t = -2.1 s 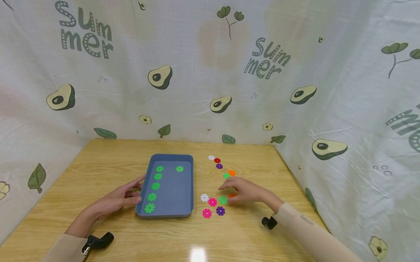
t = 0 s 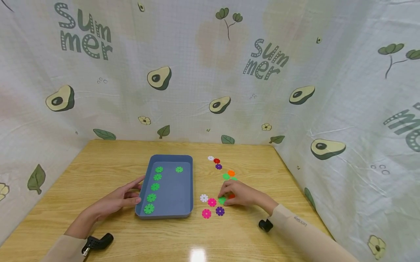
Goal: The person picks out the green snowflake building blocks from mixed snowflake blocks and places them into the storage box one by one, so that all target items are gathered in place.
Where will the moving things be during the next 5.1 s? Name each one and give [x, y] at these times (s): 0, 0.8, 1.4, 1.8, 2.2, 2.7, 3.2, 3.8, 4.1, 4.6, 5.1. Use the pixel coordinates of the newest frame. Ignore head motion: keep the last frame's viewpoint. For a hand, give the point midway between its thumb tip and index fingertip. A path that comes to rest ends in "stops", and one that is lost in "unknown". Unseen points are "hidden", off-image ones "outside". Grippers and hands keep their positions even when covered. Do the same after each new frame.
green snowflake block: [222, 200] [223, 197] [220, 191] [216, 186] [208, 181] [195, 176] [185, 172] [180, 175] stops
right hand: [222, 205] [222, 202] [220, 196] [216, 190] [208, 186] [194, 181] [183, 175] [178, 178] stops

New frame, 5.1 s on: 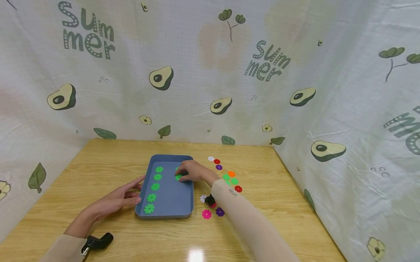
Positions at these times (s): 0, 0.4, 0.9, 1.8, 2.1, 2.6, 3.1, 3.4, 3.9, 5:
right hand: [176, 180] [177, 180] [177, 180] [176, 179] [176, 179] [184, 177] [208, 183] [219, 189] [227, 191] [226, 190]

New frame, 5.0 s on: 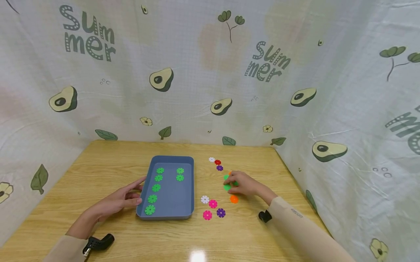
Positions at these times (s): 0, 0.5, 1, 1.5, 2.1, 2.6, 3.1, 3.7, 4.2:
green snowflake block: [227, 187] [226, 187] [221, 186] [206, 183] [190, 183] [182, 184] [179, 186] stops
right hand: [227, 191] [226, 192] [220, 190] [206, 187] [188, 188] [180, 188] [177, 190] stops

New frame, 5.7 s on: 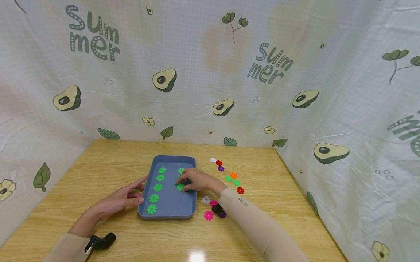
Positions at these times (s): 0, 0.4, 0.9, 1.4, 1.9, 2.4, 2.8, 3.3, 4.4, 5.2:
green snowflake block: [228, 178] [228, 178] [228, 178] [228, 178] [228, 178] [228, 178] [229, 182] [229, 183] [219, 182] [201, 183]
right hand: [178, 190] [178, 190] [185, 189] [208, 186] [224, 184] [228, 182] [228, 184] [229, 186] [218, 186] [200, 188]

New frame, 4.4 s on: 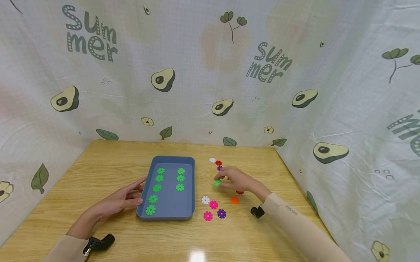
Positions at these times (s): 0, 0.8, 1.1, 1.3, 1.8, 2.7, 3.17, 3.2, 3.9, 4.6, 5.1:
green snowflake block: [218, 182] [200, 184] [192, 187] [187, 189] [182, 194] [179, 198] stops
right hand: [217, 186] [199, 189] [190, 191] [185, 193] [180, 199] [176, 203] [176, 203] [176, 203] [177, 203] [177, 203] [178, 199]

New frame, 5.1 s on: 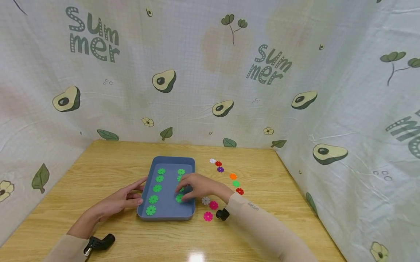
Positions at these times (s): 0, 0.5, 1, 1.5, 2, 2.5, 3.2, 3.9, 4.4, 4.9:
green snowflake block: [236, 183] [236, 183] [236, 183] [236, 183] [236, 183] [236, 185] [233, 187] [231, 187] [221, 188] [203, 189]
right hand: [178, 200] [194, 189] [218, 186] [234, 186] [237, 186] [235, 188] [233, 191] [231, 191] [220, 192] [203, 194]

